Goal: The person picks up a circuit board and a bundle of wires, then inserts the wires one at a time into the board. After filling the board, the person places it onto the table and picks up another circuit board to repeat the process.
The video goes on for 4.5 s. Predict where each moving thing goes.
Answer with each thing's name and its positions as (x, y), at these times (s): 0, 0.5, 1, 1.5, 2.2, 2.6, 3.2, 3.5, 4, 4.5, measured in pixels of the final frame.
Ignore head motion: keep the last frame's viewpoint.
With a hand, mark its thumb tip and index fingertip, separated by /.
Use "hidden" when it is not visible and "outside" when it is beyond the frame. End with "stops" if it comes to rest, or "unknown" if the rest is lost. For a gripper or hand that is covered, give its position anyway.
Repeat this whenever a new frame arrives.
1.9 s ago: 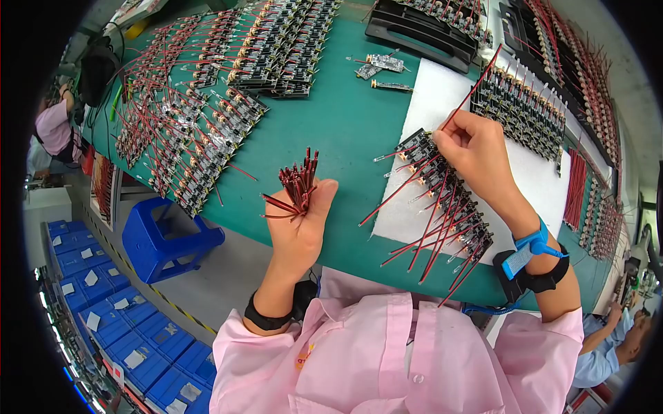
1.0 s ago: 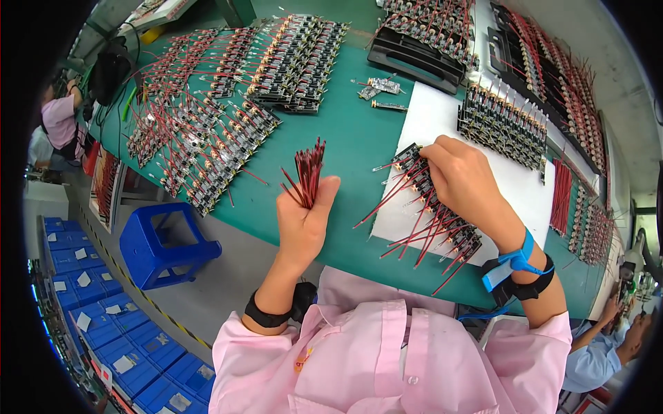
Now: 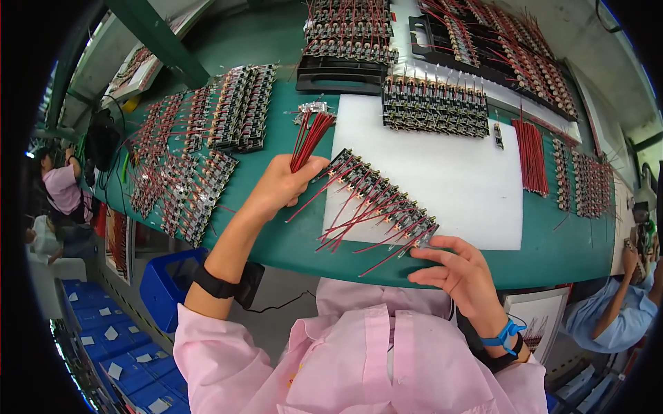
bundle of red wires: (309, 141) (302, 144) (266, 145) (251, 149) (243, 149) (205, 165) (179, 188) (182, 158) (173, 238) (159, 245)
circuit board strip with long red wires: (382, 197) (385, 198) (560, 263) (589, 274) (592, 253) (599, 252) stops
left hand: (323, 163)/(328, 170) (318, 165)/(323, 170) (290, 165)/(301, 168) (276, 160)/(285, 163) (266, 161)/(276, 165) (230, 164)/(241, 186) (190, 204)/(192, 218) (177, 181)/(173, 190) (191, 236)/(195, 246) (185, 236)/(188, 243)
right hand: (447, 251)/(435, 240) (436, 238)/(434, 245) (570, 308)/(566, 308) (587, 305)/(587, 305) (590, 287)/(588, 285) (607, 309)/(600, 314) (381, 68)/(396, 101) (286, 135)/(307, 154) (294, 199)/(312, 211) (313, 203)/(329, 215)

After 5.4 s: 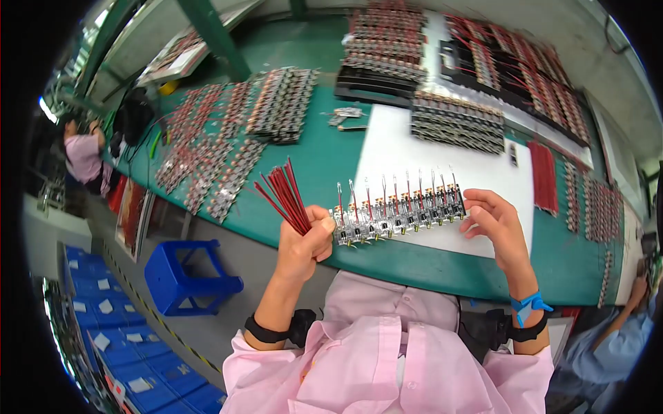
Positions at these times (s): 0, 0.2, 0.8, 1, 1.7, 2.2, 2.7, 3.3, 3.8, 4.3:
bundle of red wires: (287, 199) (315, 186) (378, 218) (387, 223) (377, 227) (291, 203) (262, 181) (505, 284) (515, 272) (490, 240)
circuit board strip with LEDs: (398, 214) (418, 209) (426, 207) (430, 204) (427, 205) stops
left hand: (330, 219)/(327, 223) (356, 212)/(352, 216) (379, 237)/(373, 242) (386, 243)/(382, 246) (377, 241)/(375, 244) (321, 215)/(318, 240) (291, 173)/(292, 200) (488, 312)/(470, 318) (488, 307)/(479, 317) (212, 233)/(215, 233)
right hand: (476, 206)/(469, 196) (484, 215)/(476, 206) (483, 180)/(475, 176) (479, 173)/(471, 169) (475, 177)/(464, 164) (484, 210)/(476, 203) (490, 245)/(484, 241) (493, 284)/(467, 288) (497, 269)/(453, 287) (468, 234)/(450, 269)

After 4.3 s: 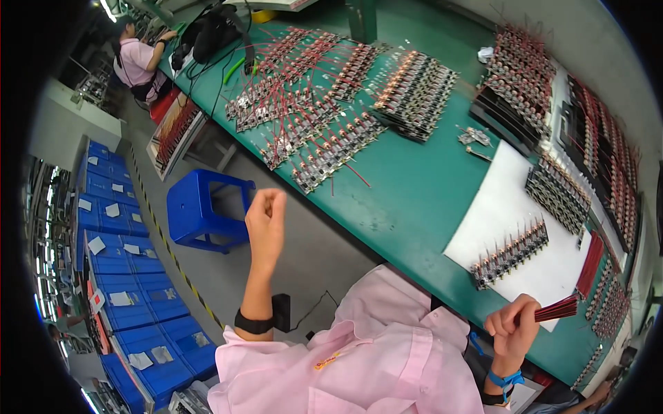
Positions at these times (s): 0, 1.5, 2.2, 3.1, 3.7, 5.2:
bundle of red wires: (552, 310) (530, 304) (527, 310) (529, 327) (523, 321) (513, 327)
circuit board strip with LEDs: (340, 152) (341, 152) (352, 178) (407, 194) stops
left hand: (286, 195)/(288, 195) (316, 201)/(300, 181) (328, 230)/(309, 210) (378, 245)/(364, 227) (260, 156)/(264, 166) (252, 166)/(258, 175)
right hand: (539, 299)/(513, 320) (511, 298)/(488, 318) (510, 306)/(481, 323) (513, 324)/(484, 340) (506, 316)/(478, 332) (493, 321)/(467, 336)

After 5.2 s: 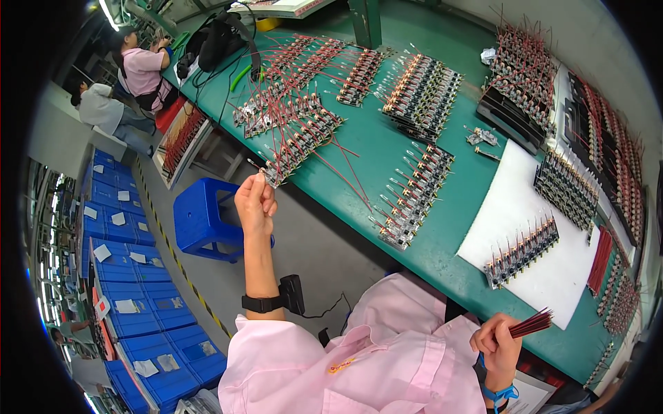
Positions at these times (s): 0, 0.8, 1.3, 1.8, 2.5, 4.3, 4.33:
bundle of red wires: (528, 326) (549, 349) (551, 369) (545, 362) (564, 359) (545, 341) (546, 342)
circuit board strip with long red wires: (302, 147) (417, 178) (539, 270) (532, 265) (551, 269) stops
single red wire: hidden (443, 263) (549, 329) (541, 316) (555, 319) (534, 284) (536, 284)
left hand: (261, 173)/(267, 182) (344, 195)/(347, 208) (516, 286)/(511, 294) (521, 285)/(514, 294) (545, 323)/(559, 317) (544, 322)/(545, 320) (544, 322)/(545, 320)
right hand: (508, 321)/(482, 338) (531, 341)/(504, 354) (543, 358)/(523, 365) (539, 352)/(522, 357) (552, 354)/(537, 361) (536, 331)/(533, 327) (537, 331)/(534, 326)

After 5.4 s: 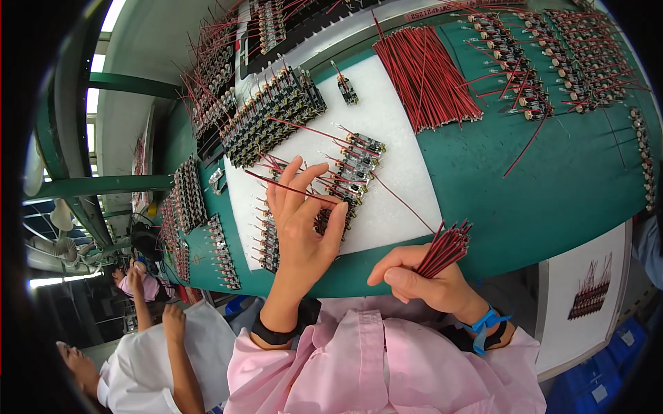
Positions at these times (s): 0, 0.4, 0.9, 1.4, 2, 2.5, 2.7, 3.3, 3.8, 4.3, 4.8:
bundle of red wires: (443, 252) (441, 254) (439, 256) (437, 258) (435, 260) (432, 262) (432, 263) stops

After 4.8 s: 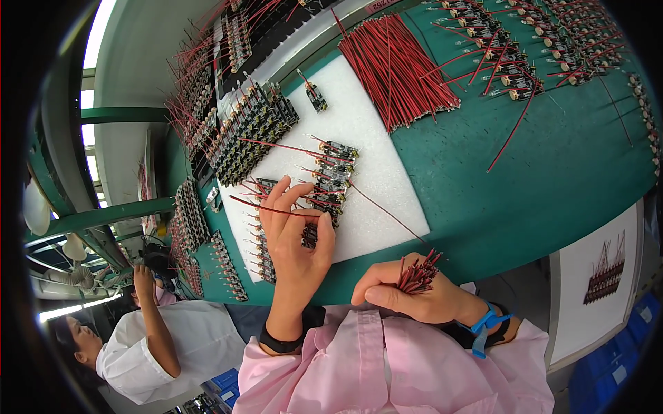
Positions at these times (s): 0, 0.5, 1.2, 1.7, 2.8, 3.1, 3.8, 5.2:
bundle of red wires: (417, 274) (418, 275) (425, 257) (429, 253) (464, 248) (460, 250) (452, 255) (447, 259)
single red wire: (275, 210) (273, 210) (253, 248) (273, 262) (281, 216) (281, 212) (280, 216) (277, 201)
left hand: (325, 219)/(320, 218) (323, 217)/(320, 219) (318, 232)/(316, 232) (345, 278)/(341, 275) (324, 218)/(322, 219) stops
right hand: (368, 298)/(361, 303) (369, 298)/(362, 303) (370, 286)/(364, 288) (368, 277)/(368, 275) (395, 255)/(386, 261) (393, 258)/(383, 265) (388, 263)/(379, 269) (383, 264)/(375, 270)

